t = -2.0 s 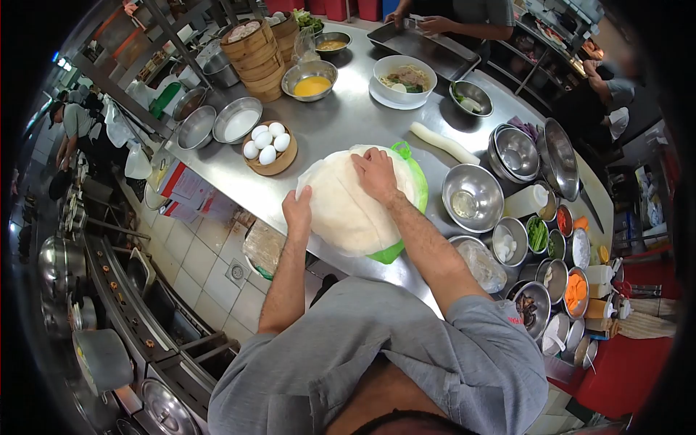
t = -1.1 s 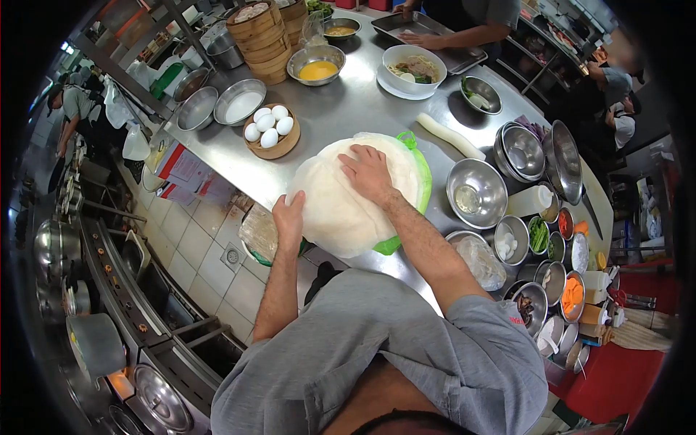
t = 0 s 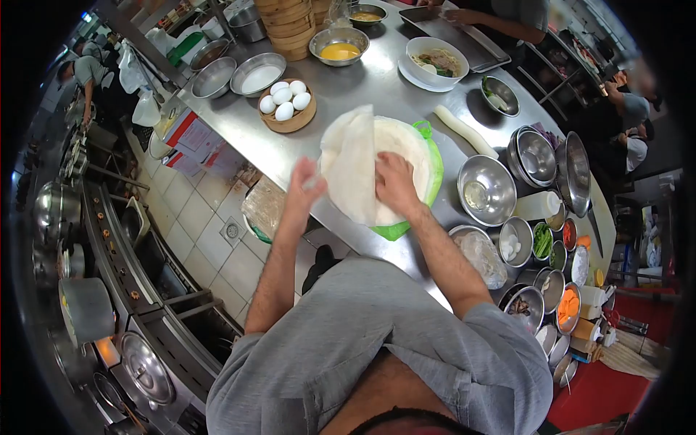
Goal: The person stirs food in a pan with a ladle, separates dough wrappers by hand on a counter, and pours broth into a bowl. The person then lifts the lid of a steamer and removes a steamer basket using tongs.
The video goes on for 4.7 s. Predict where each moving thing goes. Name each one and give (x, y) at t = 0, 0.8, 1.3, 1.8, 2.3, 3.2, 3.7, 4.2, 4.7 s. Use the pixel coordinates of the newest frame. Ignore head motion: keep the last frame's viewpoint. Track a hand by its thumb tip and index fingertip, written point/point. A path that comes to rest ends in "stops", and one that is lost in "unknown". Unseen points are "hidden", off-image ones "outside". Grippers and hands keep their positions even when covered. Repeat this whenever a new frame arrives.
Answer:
thin round dough wrapper: (350, 165) (350, 172) (348, 166) (345, 162) (327, 149) (327, 42) (376, 159) (362, 127) (382, 179)
left hand: (324, 179)/(308, 159) (312, 187)/(305, 187) (314, 179)/(309, 175) (312, 161)/(305, 162) (311, 152)/(310, 151) (356, 51)/(349, 46) (378, 188)/(372, 177) (361, 107)/(361, 111) (415, 143)/(401, 145)
right hand: (376, 180)/(372, 164) (366, 194)/(368, 174) (355, 207)/(362, 178) (355, 209)/(359, 178) (349, 211)/(352, 179) (357, 204)/(355, 176) outside (421, 172)/(411, 159) (417, 171)/(383, 161)

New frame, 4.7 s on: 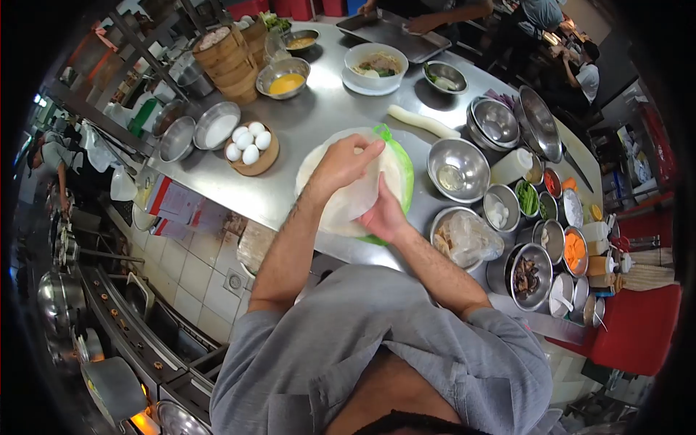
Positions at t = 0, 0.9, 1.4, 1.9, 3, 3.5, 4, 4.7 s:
thin round dough wrapper: (355, 190) (381, 186) (383, 181) (383, 197) (377, 196) (377, 199) (380, 193) (383, 191)
left hand: (373, 147)/(362, 153) (388, 219)/(381, 200) (391, 209)/(389, 206) (382, 199)/(378, 197) (370, 204)/(366, 204) (372, 209)/(370, 212) (387, 185)/(383, 185) (385, 177)/(382, 177)
right hand: (384, 172)/(351, 173) (401, 193)/(394, 184) (395, 200)/(396, 184) (396, 203)/(397, 198) (393, 209)/(393, 205) (385, 208)/(387, 203) (398, 191)/(398, 190) (401, 184)/(401, 183)

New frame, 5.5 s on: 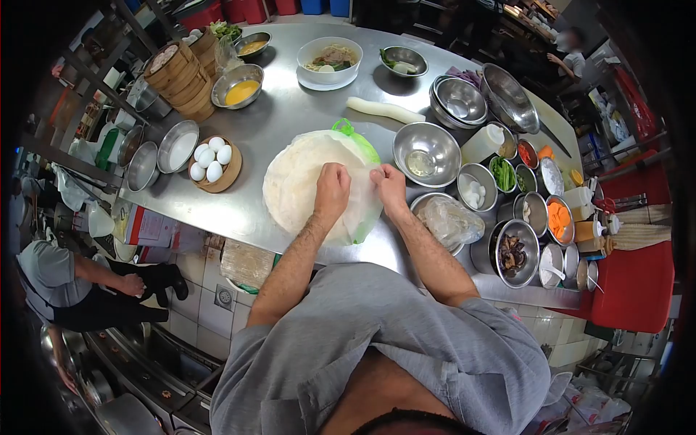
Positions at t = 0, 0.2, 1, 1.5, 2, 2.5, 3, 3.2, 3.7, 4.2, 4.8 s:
thin round dough wrapper: (352, 190) (351, 196) (349, 196) (347, 193) (342, 189) (341, 195) (342, 192) (328, 186) (333, 199) (338, 196) (339, 196)
left hand: (345, 170)/(342, 170) (350, 173)/(347, 172) (347, 160)/(341, 164) (339, 159)/(334, 166) (324, 151)/(321, 157) (322, 147)/(320, 151) (324, 163)/(322, 165) (313, 172)/(310, 167) (325, 179)/(317, 170) (338, 172)/(325, 166) (332, 171)/(324, 167)
right hand: (371, 171)/(369, 169) (363, 164)/(362, 159) (352, 155)/(352, 155) (354, 149)/(357, 144) (349, 147)/(349, 142) (328, 150)/(331, 143) (332, 149)/(335, 152) (313, 148)/(316, 152) (347, 167)/(347, 165) (350, 166)/(352, 164) (343, 162)/(346, 152)

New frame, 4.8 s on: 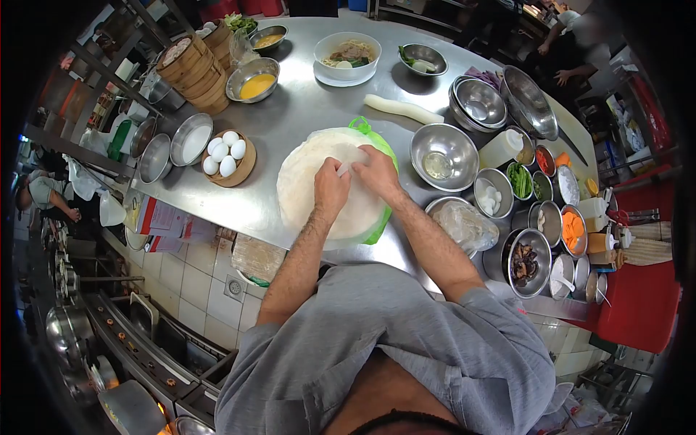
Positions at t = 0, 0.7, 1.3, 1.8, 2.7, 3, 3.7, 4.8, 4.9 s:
thin round dough wrapper: (353, 196) (353, 192) (350, 194) (348, 198) (346, 191) (342, 193) (333, 196) stops
left hand: (347, 171)/(339, 166) (343, 161)/(337, 159) (337, 160)/(332, 160) (346, 173)/(336, 171) (329, 179)/(322, 181) (333, 169)/(324, 170) (325, 195)/(313, 196) (309, 192)/(300, 190) (321, 199)/(311, 192)
right hand: (359, 162)/(362, 152) (359, 157)/(362, 157) (359, 156)/(363, 156) (357, 171)/(356, 154) (370, 155)/(371, 141) (355, 185)/(354, 167) (350, 209)/(352, 185) (352, 221)/(344, 216) (362, 214)/(354, 208)

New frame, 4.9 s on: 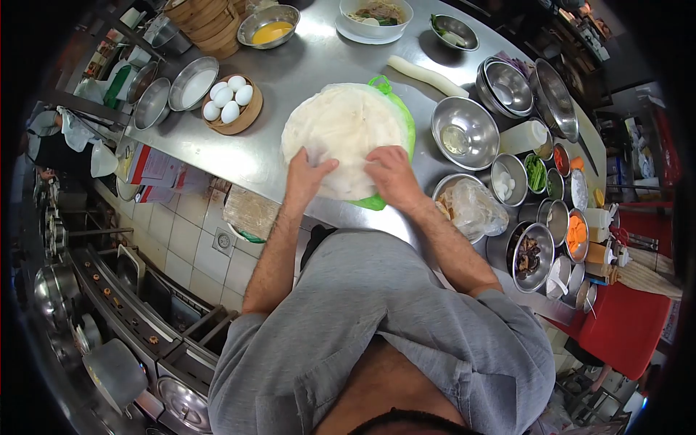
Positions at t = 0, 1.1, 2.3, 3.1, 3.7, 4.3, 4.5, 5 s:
thin round dough wrapper: (343, 152) (355, 162) (342, 151) (330, 143) (308, 98) (280, 73) (258, 60) (348, 106)
left hand: (331, 156)/(320, 147) (336, 151)/(328, 142) (307, 129)/(298, 125) (294, 93)/(288, 102) (290, 41)/(277, 51) (252, 28)/(245, 37) (236, 21)/(230, 30) (348, 76)/(345, 65)
right hand: (374, 177)/(366, 170) (377, 142)/(400, 123) unknown

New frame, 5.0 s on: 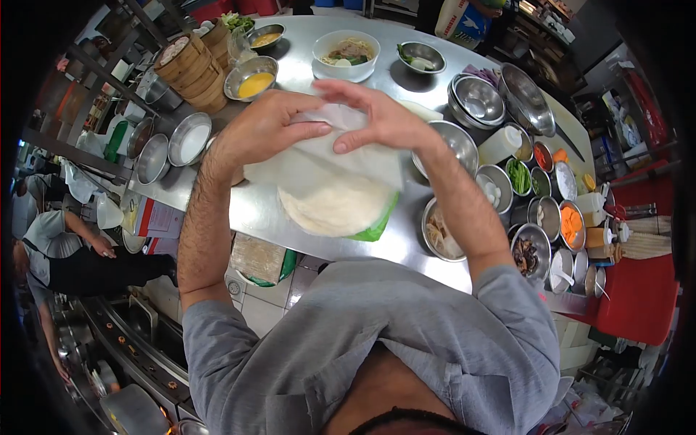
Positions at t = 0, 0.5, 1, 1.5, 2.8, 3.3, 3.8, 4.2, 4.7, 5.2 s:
thin round dough wrapper: (326, 154) (323, 129) (338, 182) (339, 181) (337, 186) (346, 184) (438, 126) (442, 134) (328, 152) (331, 181)
thin round dough wrapper: hidden hidden hidden hidden hidden hidden (333, 181) (334, 178) (241, 141) (263, 126)
left hand: (322, 128)/(319, 117) (300, 152)/(298, 144) (342, 231)/(344, 218) (352, 238)/(348, 216) (311, 168)/(299, 146) (311, 164)/(300, 150) (366, 227)/(363, 218) (306, 175)/(306, 177) (213, 132)/(216, 133) (236, 110)/(237, 111)
right hand: (337, 143)/(326, 83) (361, 139)/(355, 131) (387, 207)/(375, 196) (382, 220)/(375, 208) (352, 153)/(353, 131) (367, 151)/(368, 142) (436, 89)/(438, 63) (448, 85)/(444, 71) (376, 129)/(382, 106) (367, 173)/(373, 149)

